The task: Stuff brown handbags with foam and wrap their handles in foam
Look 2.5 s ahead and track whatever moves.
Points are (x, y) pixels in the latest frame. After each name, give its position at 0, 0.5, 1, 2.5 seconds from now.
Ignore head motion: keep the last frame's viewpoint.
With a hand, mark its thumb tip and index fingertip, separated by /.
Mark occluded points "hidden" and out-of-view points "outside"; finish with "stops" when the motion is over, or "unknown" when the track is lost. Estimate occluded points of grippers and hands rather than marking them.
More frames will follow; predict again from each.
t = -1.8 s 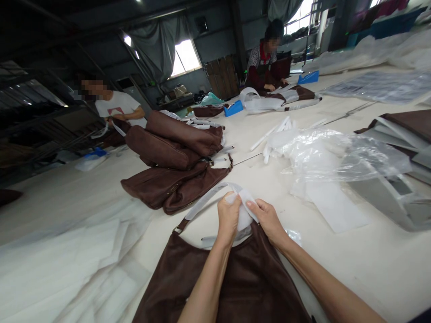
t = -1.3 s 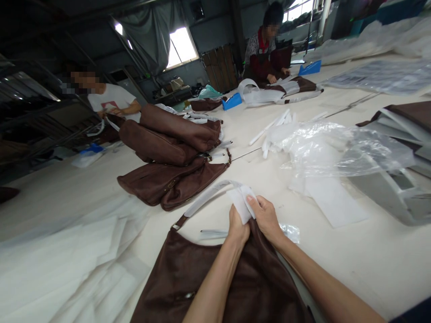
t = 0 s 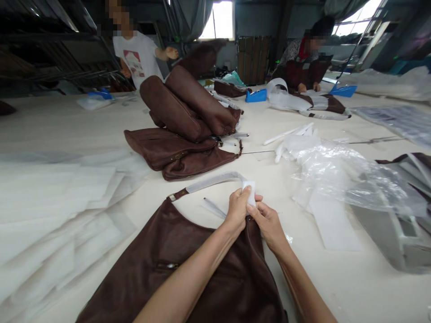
brown handbag: (192, 269) (198, 270) (236, 239) (232, 251)
small white foam piece: (249, 193) (259, 193) (306, 211) (302, 212)
left hand: (254, 185)/(254, 194) (266, 197)/(266, 202) (317, 214)/(313, 221) (308, 214)/(303, 222)
right hand: (249, 208)/(248, 214) (261, 206)/(260, 216) (349, 249)/(341, 239) outside

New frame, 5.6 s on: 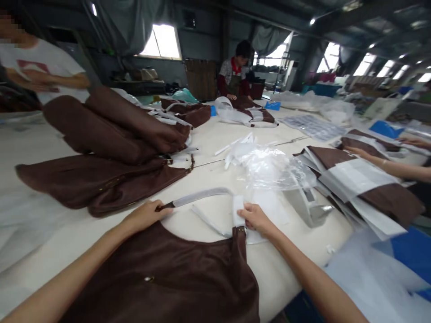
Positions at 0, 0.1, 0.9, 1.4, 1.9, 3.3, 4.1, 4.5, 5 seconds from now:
brown handbag: (168, 278) (167, 280) (180, 314) (171, 322) (170, 320) outside outside outside (141, 322)
small white foam piece: (269, 208) (269, 208) (274, 208) (212, 239) (147, 224) (153, 232) (158, 231) (152, 235) (153, 237)
right hand: (241, 208)/(239, 207) (241, 208)/(241, 205) (272, 217)/(288, 210) (218, 229)/(221, 222) (157, 219)/(157, 217) (184, 231)/(178, 234) (173, 225)/(179, 200) (167, 231)/(162, 226) (178, 228)/(169, 236)

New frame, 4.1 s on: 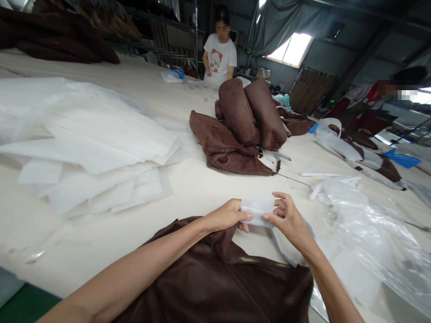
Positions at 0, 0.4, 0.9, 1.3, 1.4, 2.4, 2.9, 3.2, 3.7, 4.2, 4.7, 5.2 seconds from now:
brown handbag: (219, 283) (220, 277) (231, 273) (241, 278) (242, 279) hidden hidden hidden (230, 276) (228, 268) (233, 273) (240, 266)
left hand: (258, 218)/(253, 226) (256, 214)/(254, 211) (244, 209)/(252, 214) (254, 210)/(252, 217) (256, 215)/(251, 224) unknown
right hand: (263, 214)/(270, 195) (264, 218)/(253, 206) (267, 220)/(258, 221) (269, 222)/(256, 225) (269, 223)/(256, 225) outside outside outside (315, 243)/(308, 251) (253, 210)/(248, 222) (252, 213)/(246, 219) (251, 211)/(246, 216)

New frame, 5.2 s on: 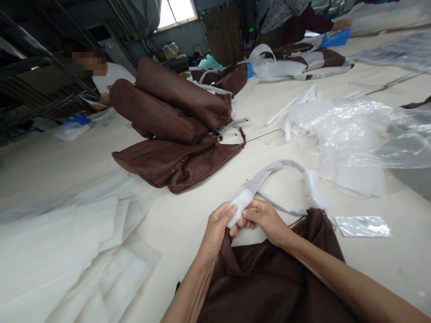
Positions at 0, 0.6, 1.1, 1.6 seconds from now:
brown handbag: (266, 278) (277, 279) (267, 312) (249, 273)
small white foam piece: (315, 190) (315, 190) (302, 184) (271, 163)
small white foam piece: (238, 205) (248, 213) (213, 188) (185, 173)
left hand: (237, 206)/(242, 211) (251, 213)/(258, 219) (215, 189)/(217, 193) (186, 176)/(192, 180)
right hand: (240, 212)/(242, 216) (247, 195)/(252, 209) (315, 208)/(316, 215) (315, 220)/(315, 210)

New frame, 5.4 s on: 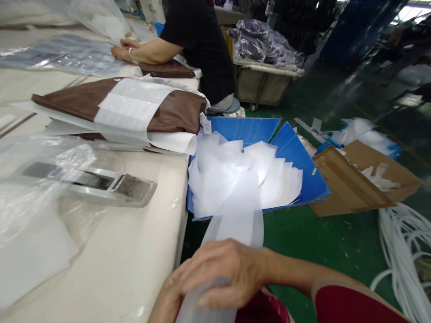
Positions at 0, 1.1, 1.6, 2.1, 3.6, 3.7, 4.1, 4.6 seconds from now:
long white foam strip: (226, 256) (215, 285) (223, 274) (229, 267) hidden hidden hidden hidden
long white foam strip: (244, 211) (254, 183) (265, 166) (275, 167) hidden hidden hidden hidden
left hand: (200, 269)/(197, 273) (202, 288)/(202, 271) unknown
right hand: (201, 291)/(192, 286) (262, 165)/(265, 155) (270, 158)/(273, 166) (238, 188)/(246, 187) unknown

